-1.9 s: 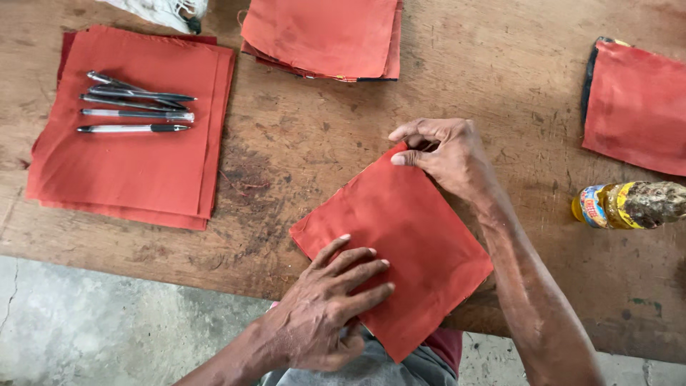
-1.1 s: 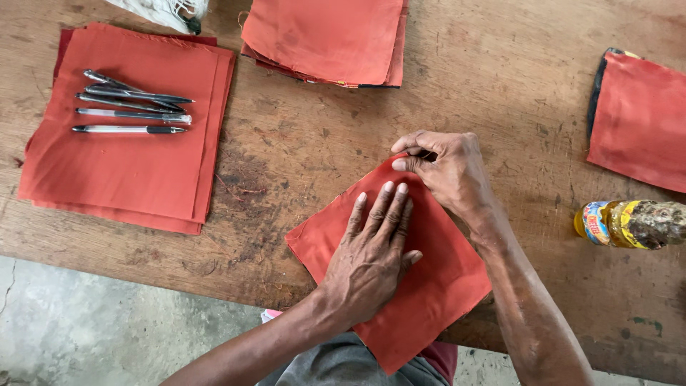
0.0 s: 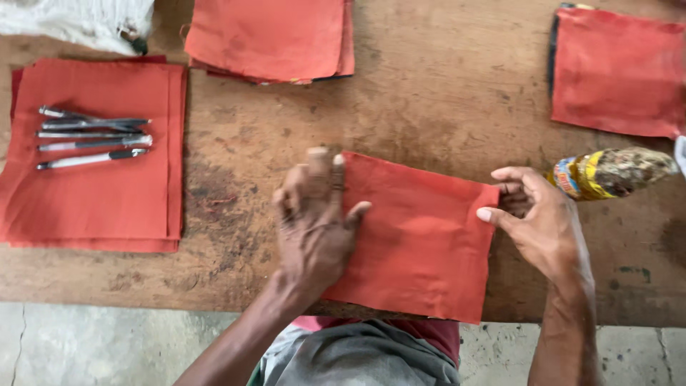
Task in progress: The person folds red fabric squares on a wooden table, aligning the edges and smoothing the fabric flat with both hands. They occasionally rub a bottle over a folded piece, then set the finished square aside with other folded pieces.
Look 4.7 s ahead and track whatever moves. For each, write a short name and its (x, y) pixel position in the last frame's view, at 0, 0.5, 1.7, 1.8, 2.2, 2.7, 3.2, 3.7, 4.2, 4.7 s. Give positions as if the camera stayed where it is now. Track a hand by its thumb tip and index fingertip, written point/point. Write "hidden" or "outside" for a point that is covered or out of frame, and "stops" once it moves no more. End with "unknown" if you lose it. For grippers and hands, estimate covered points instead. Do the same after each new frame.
red fabric square: (409, 238) (405, 237) (404, 248) (404, 248) (403, 257) (400, 249) (403, 252) (404, 260) (399, 260) (406, 256)
left hand: (368, 204)/(334, 153) (408, 178)/(407, 169) (398, 180)/(399, 178) (404, 184)/(405, 176) (434, 196)/(433, 190) (444, 180)/(436, 162) (376, 167)/(377, 157) (390, 196)/(386, 187) (376, 187)/(389, 181) (381, 177)/(383, 155)
right hand: (481, 214)/(494, 180) (483, 188)/(485, 172) (475, 183)/(472, 171) (477, 184)/(474, 173) (473, 185)/(468, 175) (444, 165)/(443, 146) (427, 196)/(436, 174) (428, 193)/(436, 184) (434, 185)/(443, 185) (443, 174)/(448, 167)

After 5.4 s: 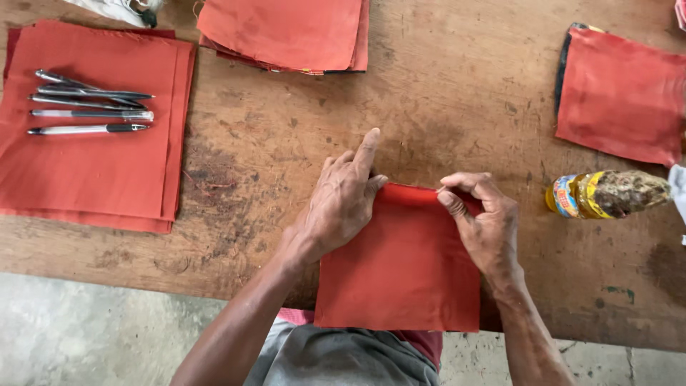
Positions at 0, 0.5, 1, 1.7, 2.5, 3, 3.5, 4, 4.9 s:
red fabric square: (400, 257) (396, 262) (400, 267) (397, 251) (400, 252) (440, 233) (409, 224) (396, 227) (399, 239)
left hand: (383, 182)/(371, 129) (382, 199)/(357, 134) (383, 197)/(377, 161) (383, 244)/(388, 201) (390, 246)/(398, 188) (366, 220)/(360, 197) (344, 248)/(345, 236) (407, 189)/(431, 154) (441, 223)/(447, 150)
right hand: (441, 192)/(448, 181) (428, 202)/(440, 186) (426, 202)/(441, 188) (426, 245)/(415, 199) (424, 237)/(431, 195) (389, 219)/(383, 164) (474, 256)/(463, 243) (478, 197)/(505, 163) (466, 166)/(471, 159)

